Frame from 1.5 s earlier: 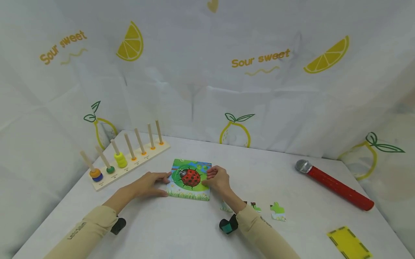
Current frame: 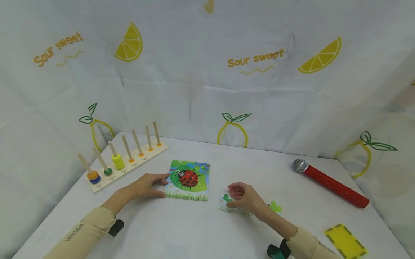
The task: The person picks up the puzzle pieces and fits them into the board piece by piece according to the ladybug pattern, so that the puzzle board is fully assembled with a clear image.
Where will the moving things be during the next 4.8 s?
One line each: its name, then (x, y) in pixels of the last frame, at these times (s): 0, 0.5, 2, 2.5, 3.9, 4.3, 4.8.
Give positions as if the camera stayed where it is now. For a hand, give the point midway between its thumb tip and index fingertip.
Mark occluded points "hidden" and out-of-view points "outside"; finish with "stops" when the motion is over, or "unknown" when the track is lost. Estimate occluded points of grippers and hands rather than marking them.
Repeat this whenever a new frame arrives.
pale blue and dark green puzzle piece: (224, 203) (224, 203) (223, 206) (222, 206) (216, 196) (205, 195) (192, 192)
right hand: (232, 198) (232, 206) (231, 209) (229, 209) (225, 199) (214, 197) (201, 193)

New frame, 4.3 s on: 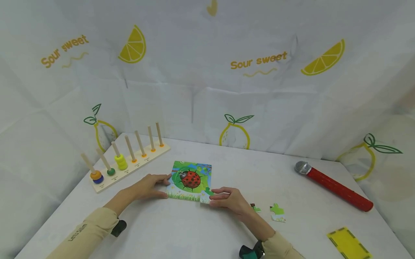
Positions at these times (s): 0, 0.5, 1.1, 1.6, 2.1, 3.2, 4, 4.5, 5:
pale blue and dark green puzzle piece: (207, 196) (194, 193) (182, 190) (177, 188) stops
right hand: (216, 199) (203, 194) (192, 190) (185, 189) stops

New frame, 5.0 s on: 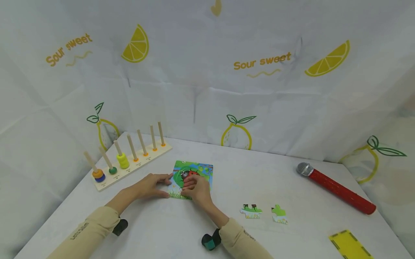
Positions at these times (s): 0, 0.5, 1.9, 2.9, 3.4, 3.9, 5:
right hand: (186, 188) (199, 184) (232, 191) (256, 194) (265, 201) (261, 209) (256, 211)

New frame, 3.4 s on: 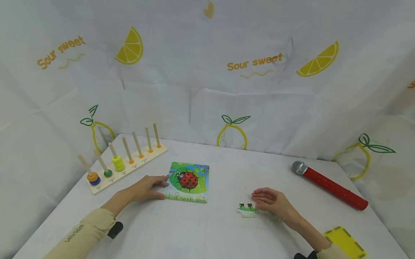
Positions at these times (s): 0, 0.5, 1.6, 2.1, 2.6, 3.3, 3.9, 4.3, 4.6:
puzzle piece with ladybug legs: (247, 211) (247, 211) (244, 210) (243, 201) (229, 198) (208, 195) (194, 191) (188, 191) (186, 191)
right hand: (260, 199) (256, 207) (251, 210) (250, 202) (236, 198) (216, 194) (203, 191) (196, 190) (195, 190)

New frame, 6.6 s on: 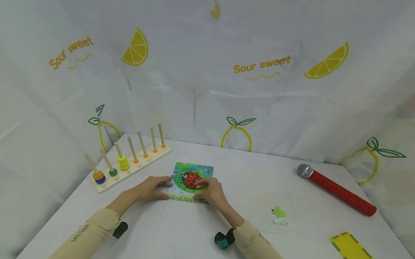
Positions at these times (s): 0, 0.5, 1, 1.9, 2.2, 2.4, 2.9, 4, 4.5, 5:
right hand: (197, 193) (202, 193) (209, 189) (253, 194) (267, 197) (274, 199) (291, 205) (284, 220) (284, 215) (286, 216)

